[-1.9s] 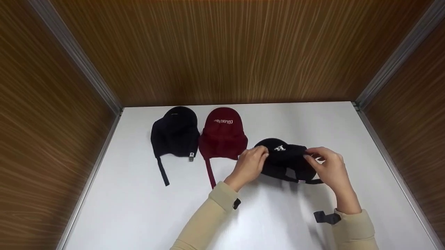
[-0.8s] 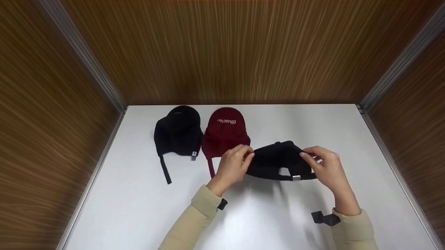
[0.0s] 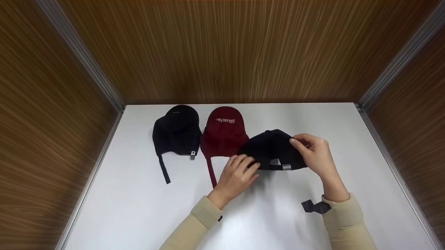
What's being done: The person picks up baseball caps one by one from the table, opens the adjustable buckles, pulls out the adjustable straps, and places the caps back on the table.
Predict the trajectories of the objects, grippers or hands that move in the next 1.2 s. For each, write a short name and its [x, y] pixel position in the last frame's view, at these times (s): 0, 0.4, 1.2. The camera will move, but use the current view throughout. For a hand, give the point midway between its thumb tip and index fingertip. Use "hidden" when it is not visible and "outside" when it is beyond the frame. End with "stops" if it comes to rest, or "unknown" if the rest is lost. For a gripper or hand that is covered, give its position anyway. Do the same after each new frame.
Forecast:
black baseball cap with white R logo: [273, 149] [271, 147] [264, 162]
left hand: [262, 166] [256, 158] [253, 143]

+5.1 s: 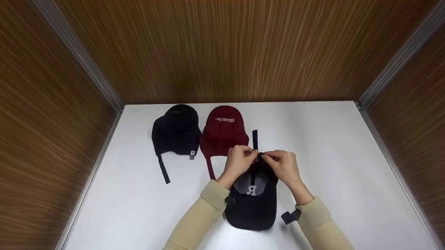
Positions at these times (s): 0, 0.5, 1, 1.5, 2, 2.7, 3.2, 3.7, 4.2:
left hand: [261, 151] [258, 149] [257, 149] [259, 149] [257, 150] [257, 159] [253, 157] [250, 156] [243, 153]
right hand: [266, 153] [268, 154] [270, 155] [268, 155] [266, 156] [267, 156] [272, 152] [275, 150] [278, 148]

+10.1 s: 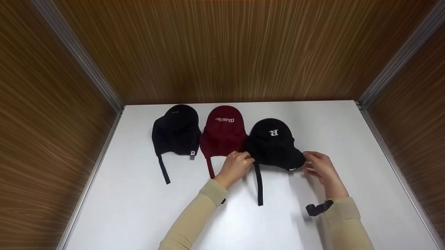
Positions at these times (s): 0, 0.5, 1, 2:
black baseball cap with white R logo: [274, 144] [272, 146] [271, 146] [273, 136]
left hand: [257, 159] [256, 165] [263, 176] [271, 167]
right hand: [307, 152] [301, 150] [289, 150] [293, 136]

